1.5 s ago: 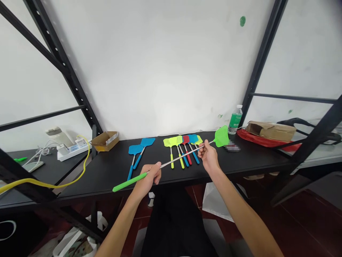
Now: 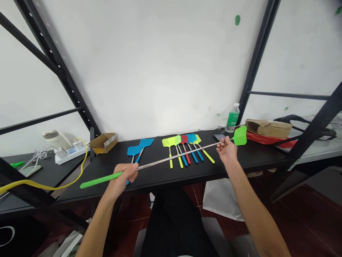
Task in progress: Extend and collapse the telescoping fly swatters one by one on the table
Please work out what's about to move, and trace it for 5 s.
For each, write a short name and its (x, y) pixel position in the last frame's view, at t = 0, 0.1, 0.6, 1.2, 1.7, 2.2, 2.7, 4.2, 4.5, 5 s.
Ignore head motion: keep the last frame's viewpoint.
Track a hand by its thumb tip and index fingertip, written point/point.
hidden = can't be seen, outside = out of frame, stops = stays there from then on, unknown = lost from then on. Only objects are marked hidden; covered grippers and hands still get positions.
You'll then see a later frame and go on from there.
green telescoping fly swatter: (170, 158) (169, 158) (166, 154) (163, 155) (163, 153) (160, 154) (164, 155) (168, 155) (167, 155) (163, 155)
left hand: (138, 164)/(127, 180) (134, 163)/(123, 179) (124, 156)/(121, 170) (126, 159)/(123, 166) (126, 161)/(126, 160) (123, 162)/(120, 159) (114, 161)/(120, 161) (122, 160)/(125, 162) (123, 161)/(125, 162) (120, 162)/(123, 160)
right hand: (226, 133)/(222, 140) (228, 134)/(224, 140) (222, 135)/(219, 141) (209, 141)/(209, 146) (211, 140)/(210, 143) (216, 139)/(214, 142) (221, 140)/(215, 142) (217, 141)/(215, 143) stops

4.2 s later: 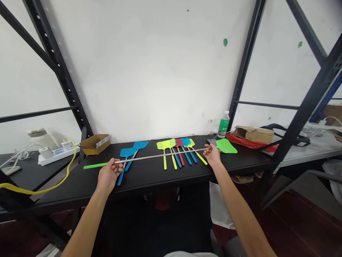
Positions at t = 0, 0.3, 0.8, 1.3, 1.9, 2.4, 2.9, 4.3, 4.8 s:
left hand: (115, 159)/(118, 161) (116, 161)/(119, 161) (114, 161)/(117, 159) (110, 159)/(117, 160) (112, 159)/(118, 161) (113, 160)/(118, 161) (113, 159)/(118, 160) (109, 162)/(110, 160) (116, 162)/(89, 163)
right hand: (209, 143)/(208, 145) (209, 144)/(208, 145) (210, 142)/(208, 144) (210, 143)/(209, 145) (209, 144)/(209, 145) (209, 144)/(208, 145) (209, 144)/(208, 145) (234, 145)/(234, 146) (239, 145)/(240, 145)

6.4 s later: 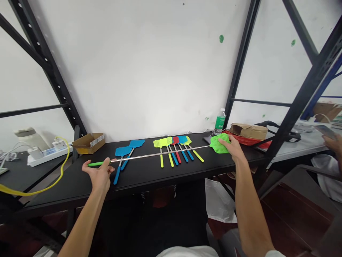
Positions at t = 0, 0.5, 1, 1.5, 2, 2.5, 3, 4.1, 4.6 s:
green telescoping fly swatter: (160, 153) (158, 153) (176, 158) (175, 158) (175, 158) (174, 158) (172, 158) (161, 156) (168, 160)
left hand: (111, 159)/(93, 161) (112, 160)/(96, 160) (116, 159)/(118, 159) (114, 159)/(117, 159) (113, 160)/(117, 159) (113, 160)/(117, 160) (111, 159)/(115, 162) (115, 160)/(118, 163) (120, 161)/(119, 161)
right hand: (217, 140)/(221, 137) (213, 142)/(215, 136) (235, 141)/(235, 138) (233, 140)/(233, 140) (232, 140)/(233, 140) (228, 143)/(228, 140) (226, 142)/(226, 138) (200, 140)/(200, 138) (208, 147)/(205, 145)

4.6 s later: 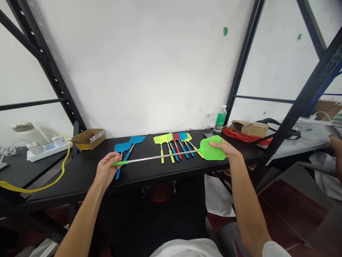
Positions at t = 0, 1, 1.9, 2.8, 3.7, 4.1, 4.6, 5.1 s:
green telescoping fly swatter: (169, 156) (184, 152) (178, 152) (176, 151) (176, 151) (175, 151) (173, 151) (173, 155)
left hand: (121, 157)/(120, 156) (141, 164)/(141, 162) (135, 164)/(136, 160) (147, 162)/(147, 162) (146, 161)/(144, 164) (145, 160)/(143, 163) (144, 159)/(143, 160) (156, 161)/(155, 166)
right hand: (210, 144)/(207, 142) (229, 137)/(226, 138) (225, 137)/(222, 138) (205, 136)/(204, 138) (206, 138)/(205, 138) (204, 137)/(203, 139) (202, 138)/(200, 139) (186, 142)/(183, 143)

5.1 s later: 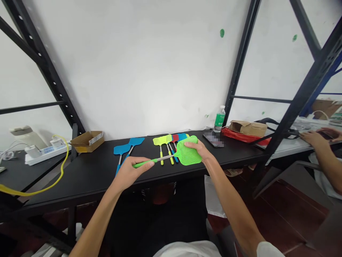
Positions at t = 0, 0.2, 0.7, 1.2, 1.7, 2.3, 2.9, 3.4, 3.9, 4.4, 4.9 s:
green telescoping fly swatter: (168, 157) (171, 156) (149, 147) (153, 153) (157, 150) stops
blue telescoping fly swatter: (131, 149) (131, 149) (131, 149) (131, 149) (131, 149) (134, 151) (141, 141) (176, 145) (175, 150) (173, 157) (172, 153)
left hand: (154, 163)/(153, 168) (154, 164)/(155, 162) (146, 155)/(149, 155) (156, 167)/(155, 157) (137, 165)/(133, 158) (124, 163)/(125, 161) (127, 153)/(130, 148) (157, 160)/(159, 153) (162, 164)/(160, 163) (165, 162)/(166, 173) (162, 164)/(159, 169)
right hand: (183, 143)/(181, 144) (185, 143)/(183, 144) (190, 137)/(187, 138) (184, 141)/(182, 143) (182, 142)/(181, 144) (180, 144)/(178, 146) (179, 144)/(178, 146) (182, 136)/(175, 141) (172, 145)/(173, 149) (173, 144)/(174, 149) (176, 141)/(178, 146)

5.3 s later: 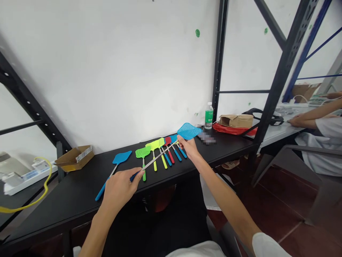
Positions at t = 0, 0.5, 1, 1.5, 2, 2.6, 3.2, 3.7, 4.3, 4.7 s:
blue telescoping fly swatter: (161, 154) (156, 152) (138, 171) (133, 171) (146, 166) (149, 164) (157, 167) (163, 170) (161, 165) (159, 165)
left hand: (142, 172)/(141, 171) (134, 171)/(133, 170) (137, 173)/(139, 171) (135, 172)/(136, 171) (144, 170)/(146, 167) (145, 171)/(146, 167) (152, 174)/(155, 174) (157, 177)/(157, 189) (148, 176)/(147, 184) (149, 176)/(148, 182)
right hand: (176, 136)/(180, 140) (187, 127)/(182, 131) (182, 146)/(180, 147) (176, 144)/(178, 147) (157, 155)/(148, 164) (171, 139)/(164, 147) (180, 136)/(172, 152) (191, 130)/(189, 143) (199, 127)/(197, 139) (192, 128)/(187, 140)

